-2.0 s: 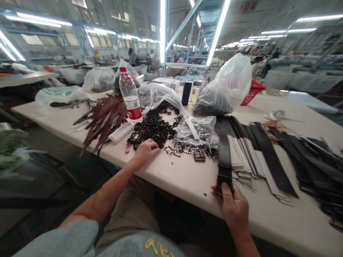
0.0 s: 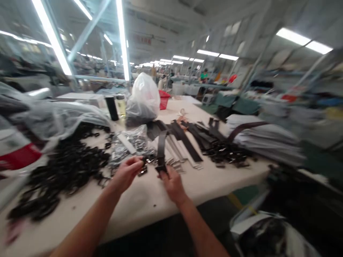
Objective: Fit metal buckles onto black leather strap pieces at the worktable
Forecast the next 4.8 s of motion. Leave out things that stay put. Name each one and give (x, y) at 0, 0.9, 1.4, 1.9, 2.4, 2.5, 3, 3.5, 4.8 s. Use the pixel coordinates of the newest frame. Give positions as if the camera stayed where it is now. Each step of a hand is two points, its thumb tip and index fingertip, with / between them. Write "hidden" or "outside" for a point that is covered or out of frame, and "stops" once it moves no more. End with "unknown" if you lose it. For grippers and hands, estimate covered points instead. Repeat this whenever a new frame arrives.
black leather strap with buckle: (161, 150) (155, 155) (154, 154) (156, 152) (153, 155) (153, 151) (156, 150) (150, 158) (133, 155)
small black keeper loop: (143, 161) (153, 168) (152, 174) (154, 173) hidden hidden hidden hidden hidden
left hand: (142, 167)/(136, 169) (153, 174)/(152, 166) (153, 178)/(154, 175) (150, 174)/(151, 172) (154, 176)/(152, 174) (154, 176)/(152, 174) (156, 173)/(152, 173) (156, 175)/(156, 176) (158, 175)/(159, 174)
right hand: (158, 174)/(154, 174) (153, 176)/(152, 181) (153, 178)/(152, 181) (155, 179)/(153, 179) (154, 177)/(155, 181) (153, 178)/(155, 180) (158, 175)/(157, 179) (158, 177)/(157, 182) (154, 179)/(151, 177)

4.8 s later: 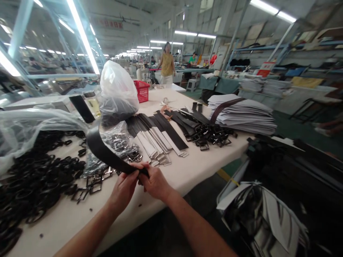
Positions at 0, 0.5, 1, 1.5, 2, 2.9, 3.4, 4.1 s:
black leather strap with buckle: (107, 156) (118, 154) (118, 159) (118, 152) (123, 155) (119, 157) (119, 157) (122, 155)
left hand: (138, 172)/(141, 169) (142, 171)/(142, 170) (137, 168)/(142, 164) (136, 164)/(137, 162) (132, 164)/(133, 166) (136, 168)/(137, 163) (142, 168)/(147, 165) (137, 168)/(147, 162)

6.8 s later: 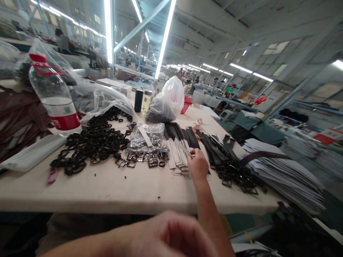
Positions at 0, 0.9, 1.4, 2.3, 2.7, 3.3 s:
black leather strap: hidden (175, 187) (157, 197) (158, 205) (158, 205) (177, 195)
right hand: (192, 156)/(191, 155) (214, 226)/(212, 223) (174, 209)/(176, 192) (157, 210)/(159, 200) (162, 209)/(160, 212) (180, 199)/(177, 200)

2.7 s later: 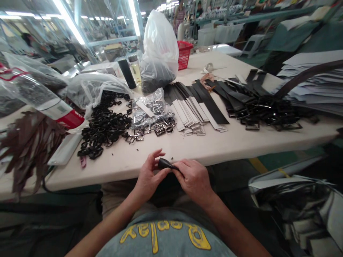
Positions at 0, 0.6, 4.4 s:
black leather strap: (169, 165) (187, 152) (159, 170)
left hand: (169, 169)/(166, 157) (179, 181)/(183, 181) (154, 167)/(160, 158)
right hand: (173, 167)/(173, 169) (191, 155)/(189, 157) unknown

